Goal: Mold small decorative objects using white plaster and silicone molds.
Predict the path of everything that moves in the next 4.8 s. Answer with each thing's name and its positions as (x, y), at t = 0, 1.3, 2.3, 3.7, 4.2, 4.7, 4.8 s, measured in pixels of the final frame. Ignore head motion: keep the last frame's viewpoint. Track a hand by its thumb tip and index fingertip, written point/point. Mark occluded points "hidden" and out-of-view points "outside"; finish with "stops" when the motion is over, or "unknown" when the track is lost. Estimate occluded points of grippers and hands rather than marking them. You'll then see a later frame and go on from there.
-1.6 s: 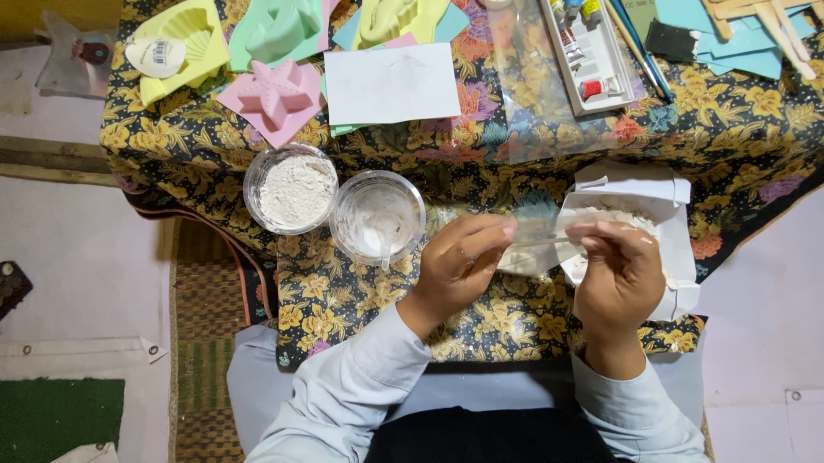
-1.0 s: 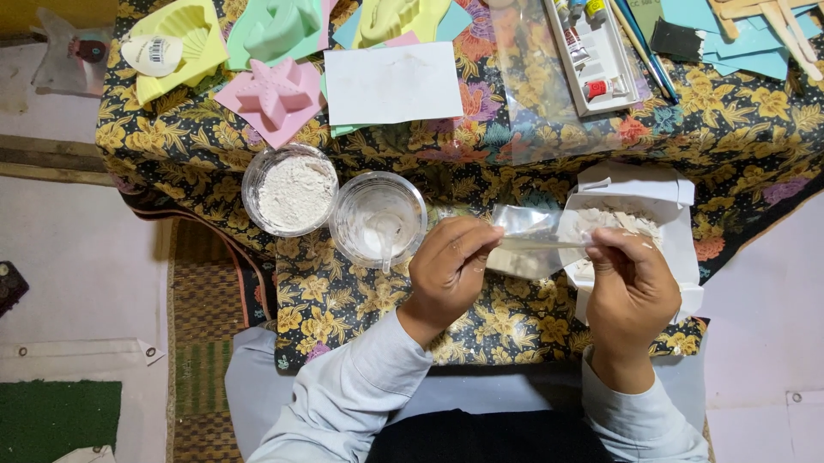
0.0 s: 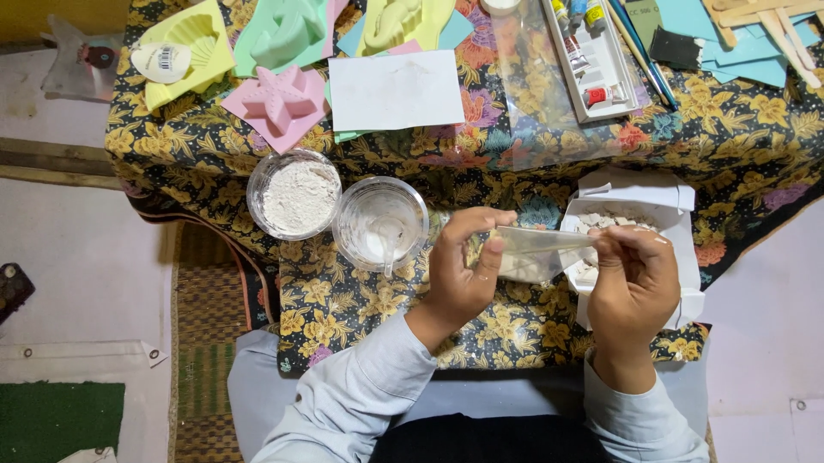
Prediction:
clear plastic zip bag with plaster pieces: (536, 252) (532, 268) (539, 260) (626, 244) (681, 60) outside outside
left hand: (502, 239)/(493, 218) (527, 249)/(535, 242) (532, 253)/(545, 241) (500, 201)/(550, 214) (516, 215)/(556, 233) (525, 225)/(562, 240) (526, 224)/(565, 240)
right hand: (600, 238)/(613, 232) (585, 257)/(585, 256) (556, 256)/(567, 228) (671, 205)/(673, 208) unknown

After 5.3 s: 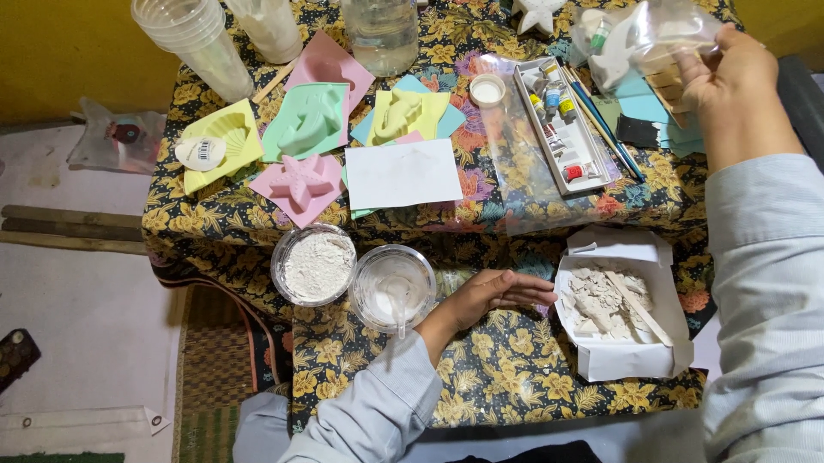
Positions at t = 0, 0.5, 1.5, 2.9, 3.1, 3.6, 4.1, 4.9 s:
clear plastic zip bag with plaster pieces: (672, 32) (655, 38) (652, 50) (653, 31) stops
yellow silicone seahorse mold with plaster cast: (407, 116) (407, 116) (407, 116) (407, 116) (407, 116) (407, 116) (407, 116) (386, 106)
light blue paper square: (451, 121) (451, 121) (451, 121) (451, 121) (451, 121) (451, 121) (451, 121) (423, 112)
right hand: (726, 27)/(718, 33) (713, 33)/(706, 37) (707, 45)/(709, 54) (567, 66)/(564, 37) (486, 176)/(465, 144) (424, 73)/(418, 54) (425, 112)/(431, 95) (422, 90)/(443, 95)

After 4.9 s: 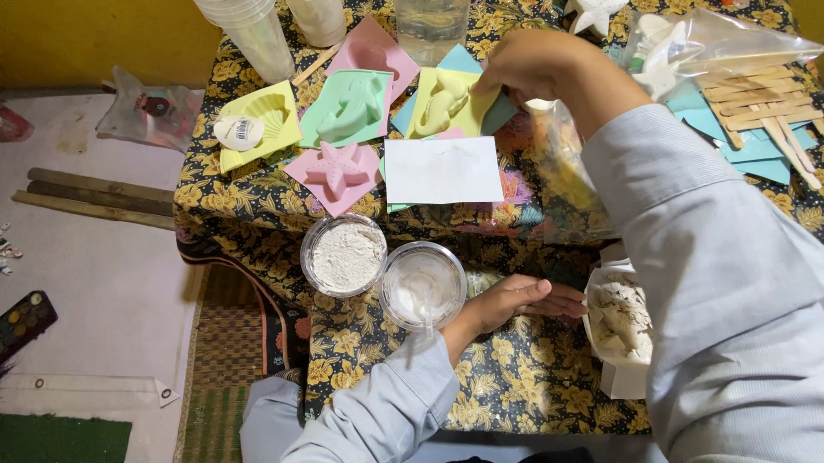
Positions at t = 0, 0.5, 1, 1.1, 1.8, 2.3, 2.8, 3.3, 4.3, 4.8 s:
yellow silicone seahorse mold with plaster cast: (451, 104) (482, 64) (596, 125) (583, 212) (539, 298) (540, 294) (517, 285) (520, 287) (531, 278) (529, 276)
light blue paper square: (489, 113) (498, 81) (594, 142) (584, 224) (548, 306) (567, 299) (558, 303) (597, 306) (739, 129) (736, 150)
left hand: (551, 286)/(582, 298) (550, 283)/(582, 296) (546, 278)/(582, 295) (542, 263)/(573, 263) (535, 314)/(532, 305) (537, 292)/(514, 249) (512, 287)/(522, 253) (500, 275)/(533, 249) (505, 278)/(527, 257) (501, 260)/(528, 255)
right hand: (476, 89)/(497, 97) (511, 43)/(519, 41) (652, 105)/(662, 96) (635, 186)/(607, 173) (599, 302)/(595, 264) (573, 302)/(571, 287) (574, 299)/(569, 286) (627, 300)/(619, 281) (789, 132)/(797, 117) (717, 248)/(714, 238)

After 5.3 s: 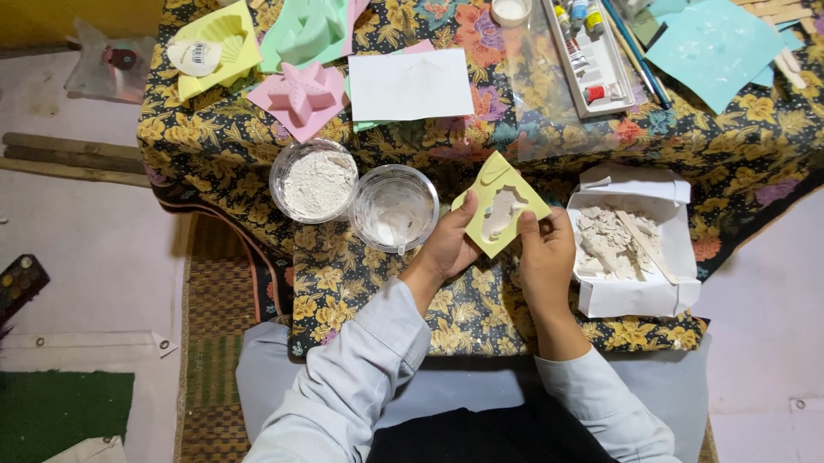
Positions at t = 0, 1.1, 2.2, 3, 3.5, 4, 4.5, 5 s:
yellow silicone seahorse mold with plaster cast: (501, 207) (501, 203) (504, 201) (494, 232) (498, 232) (525, 213) (499, 205) (487, 207)
left hand: (473, 188)/(505, 185) (477, 187)/(486, 216) (473, 188)/(480, 217) (482, 209)/(483, 226) (486, 206)/(485, 226) (517, 265)/(499, 193) (500, 220)/(479, 173) (497, 212)/(473, 182)
right hand: (530, 211)/(526, 223) (531, 203)/(511, 204) (532, 214)/(512, 220) (532, 214)/(526, 227) (537, 217)/(531, 226) (557, 214)/(549, 220) (545, 217)/(526, 205) (525, 217)/(519, 224)

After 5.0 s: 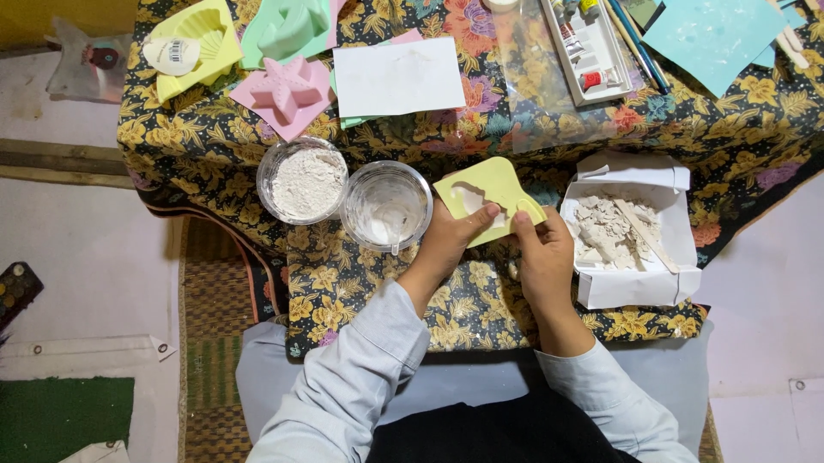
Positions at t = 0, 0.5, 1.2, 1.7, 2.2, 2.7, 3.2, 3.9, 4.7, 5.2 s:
yellow silicone seahorse mold with plaster cast: (487, 202) (522, 221) (499, 243) (498, 243) (499, 247) (499, 253) (497, 260) (491, 262) (488, 256) (491, 239)
left hand: (498, 207)/(472, 176) (500, 212)/(494, 194) (493, 213)/(490, 228) (490, 210)/(486, 227) (487, 209)/(486, 226) (496, 222)/(490, 236) (491, 226)/(484, 243) (485, 226)/(479, 242) (483, 217)/(480, 227) (481, 201)/(479, 209)
right hand: (526, 211)/(520, 218) (546, 214)/(537, 220) (539, 216)/(534, 228) (542, 217)/(535, 229) (547, 220)/(535, 229) (532, 218)/(524, 231) (532, 228)/(524, 237) (530, 225)/(522, 234) (527, 215)/(516, 228) (532, 192)/(520, 205)

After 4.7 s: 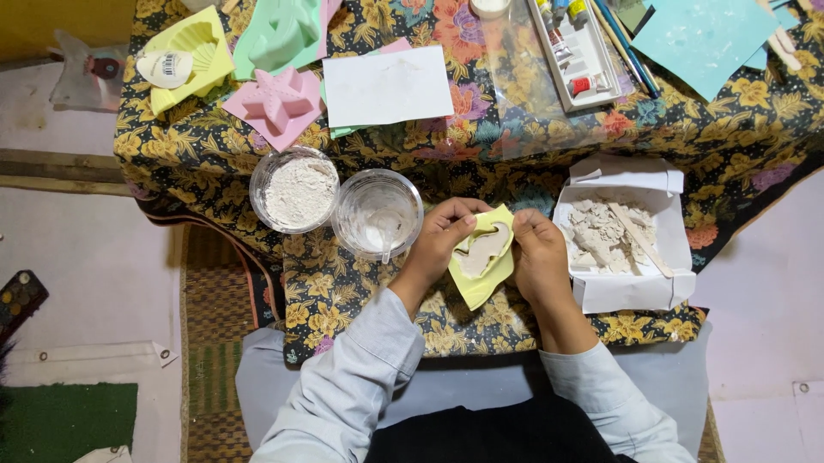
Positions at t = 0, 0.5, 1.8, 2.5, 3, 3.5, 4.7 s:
yellow silicone seahorse mold with plaster cast: (482, 255) (484, 238) (486, 236) (491, 216) (502, 211) (501, 210) (516, 192)
left hand: (476, 216)/(473, 226) (473, 200)/(471, 209) (477, 199)/(475, 207) (472, 180)/(476, 184) (476, 181)/(473, 189) (470, 183)/(474, 190) (496, 204)/(495, 212)
right hand: (520, 213)/(510, 226) (524, 190)/(512, 204) (524, 198)/(511, 207) (530, 198)/(519, 192) (525, 216)/(543, 196) (537, 215)/(543, 198) (533, 201)/(551, 194)

